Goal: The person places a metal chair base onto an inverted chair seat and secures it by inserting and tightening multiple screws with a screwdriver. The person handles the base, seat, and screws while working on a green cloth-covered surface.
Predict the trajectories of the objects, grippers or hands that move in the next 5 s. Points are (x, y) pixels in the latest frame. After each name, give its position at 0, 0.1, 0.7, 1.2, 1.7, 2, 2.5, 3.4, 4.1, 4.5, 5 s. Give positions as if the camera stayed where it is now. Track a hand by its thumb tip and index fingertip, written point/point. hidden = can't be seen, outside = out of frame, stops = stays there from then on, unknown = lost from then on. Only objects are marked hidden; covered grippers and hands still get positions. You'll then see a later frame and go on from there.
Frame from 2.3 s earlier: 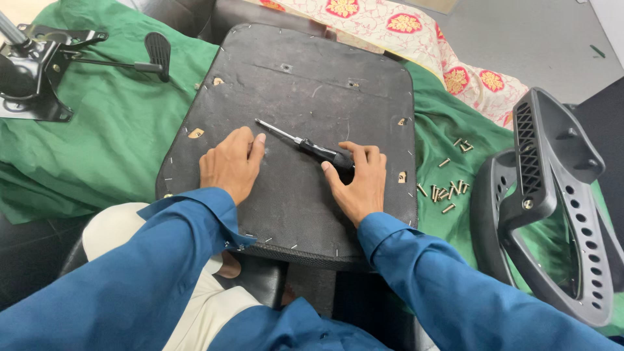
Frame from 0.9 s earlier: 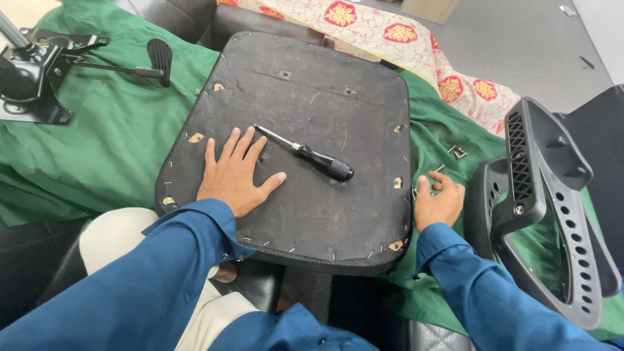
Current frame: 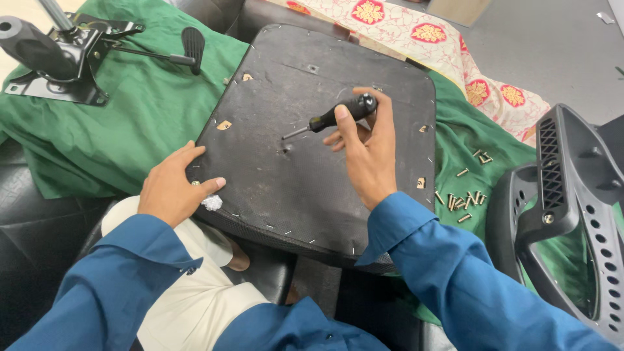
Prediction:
black-handled screwdriver: (327, 120) (316, 116) (196, 139) (185, 137) (186, 128) (190, 127) (189, 126) (193, 125) (195, 125) stops
small metal screw: (196, 183) (196, 183) (177, 181) (181, 177) stops
left hand: (220, 183)/(201, 148) (208, 189)/(188, 155) (182, 189)/(176, 182) (184, 186)/(183, 179) stops
right hand: (340, 111)/(356, 90) (334, 100)/(357, 68) (197, 125)/(194, 84) (179, 134)/(174, 87) (189, 109)/(177, 74) (178, 96)/(169, 64) (189, 89)/(181, 63) (200, 90)/(193, 62) (191, 82)/(186, 61) (193, 87)/(187, 59) (202, 85)/(197, 63)

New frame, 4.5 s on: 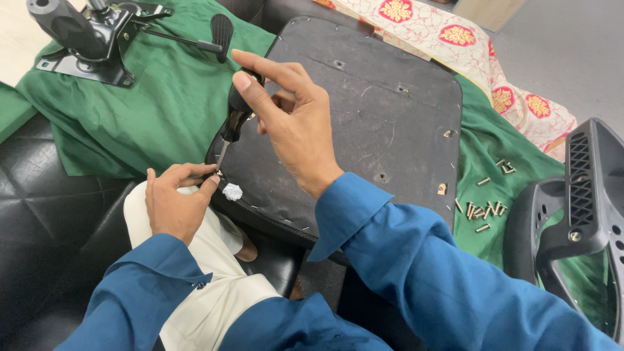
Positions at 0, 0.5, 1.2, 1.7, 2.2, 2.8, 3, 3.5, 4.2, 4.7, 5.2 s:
black-handled screwdriver: (235, 120) (239, 120) (241, 120) (241, 120) (237, 118) (243, 121) (244, 121) (248, 120) (245, 122) (241, 120) (239, 119)
right hand: (242, 81)/(236, 54) (250, 80)/(245, 58) (248, 77)/(245, 54) (246, 77)/(247, 48) (246, 78)/(244, 48) (260, 70)/(247, 49) (252, 76)/(249, 53) (265, 77)/(269, 50) (257, 82)/(261, 62) (250, 86)/(256, 62) (261, 88)/(257, 61)

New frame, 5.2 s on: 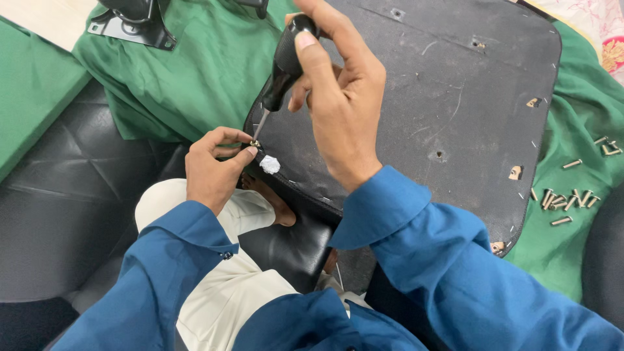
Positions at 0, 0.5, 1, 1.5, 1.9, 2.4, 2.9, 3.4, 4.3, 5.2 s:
black-handled screwdriver: (279, 86) (286, 88) (287, 89) (325, 87) (418, 132) (401, 158) stops
left hand: (254, 151)/(249, 139) (253, 152)/(253, 132) (255, 150)/(250, 139) (250, 156)/(245, 149) (257, 150)/(231, 164) (260, 146)/(236, 164) (264, 149)/(234, 166) (264, 145)/(233, 164) (263, 147)/(231, 163) (264, 145)/(234, 158)
right hand: (305, 47)/(301, 13) (307, 41)/(307, 15) (299, 42)/(304, 13) (356, 53)/(370, 25) (436, 150)/(463, 154) (407, 186)/(429, 173) (408, 185)/(430, 170) stops

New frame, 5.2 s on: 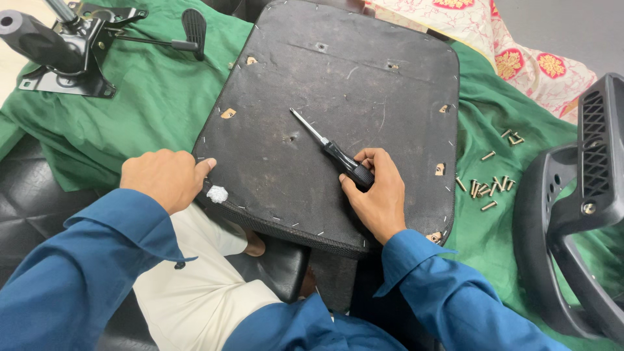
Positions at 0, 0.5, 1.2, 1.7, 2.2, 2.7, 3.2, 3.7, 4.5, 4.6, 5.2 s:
left hand: (209, 164)/(182, 180) (207, 164)/(181, 183) (201, 171)/(186, 170) (205, 174)/(187, 176) (205, 175)/(190, 173) (205, 173)/(190, 173) (206, 175)/(192, 175) (204, 172)/(190, 169) (207, 162)/(189, 179) (213, 165)/(188, 179) (210, 170)/(189, 172)

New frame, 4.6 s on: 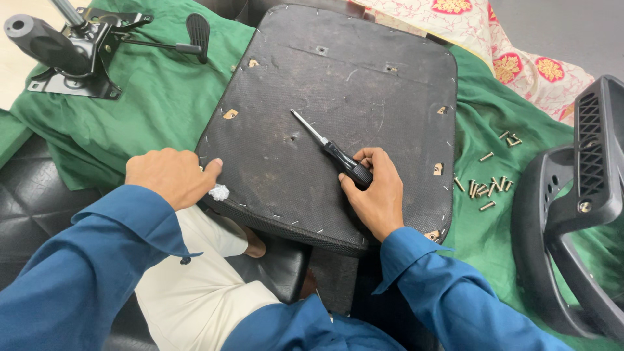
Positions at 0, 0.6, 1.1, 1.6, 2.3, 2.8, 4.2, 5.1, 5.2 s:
left hand: (212, 166)/(187, 180) (208, 171)/(188, 173) (212, 167)/(189, 177) (206, 163)/(188, 175) (202, 171)/(189, 178) (204, 165)/(191, 167) (202, 171)/(194, 169) (204, 142)/(190, 145) (221, 130)/(202, 141)

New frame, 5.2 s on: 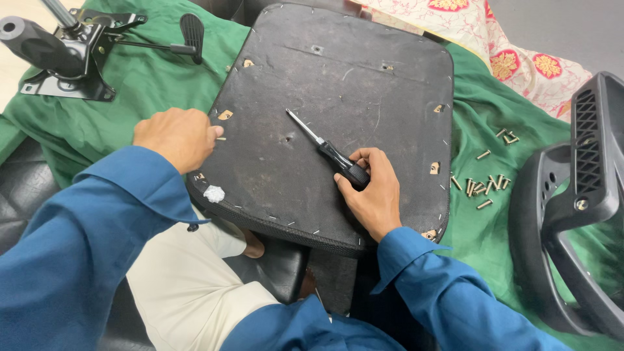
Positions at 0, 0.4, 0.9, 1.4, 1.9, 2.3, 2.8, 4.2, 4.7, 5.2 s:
black-handled screwdriver: (331, 151) (338, 155) (347, 138) (347, 138) (348, 134) (449, 125) (493, 190) (464, 159) stops
small metal screw: (220, 138) (312, 156) (405, 153) (465, 178) hidden hidden hidden hidden hidden hidden
black metal chair base with lever: (82, 52) (82, 52) (82, 52) (82, 52) (82, 52) (82, 52) (82, 52) (82, 52) (102, 42) (122, 32)
left hand: (217, 130)/(199, 141) (308, 150)/(299, 149) (356, 158)/(343, 142) (303, 203)/(303, 133) (259, 175)/(275, 132) (246, 154)/(267, 124) (240, 153)/(263, 127) outside unknown
right hand: (338, 177)/(355, 160) (348, 166)/(362, 154) (409, 163)/(413, 157) (474, 178)/(483, 172) (373, 162)/(383, 139) (481, 151)/(480, 149) (488, 207)/(500, 214) (180, 72)/(188, 59) (157, 64)/(169, 57) (197, 71)/(205, 59)

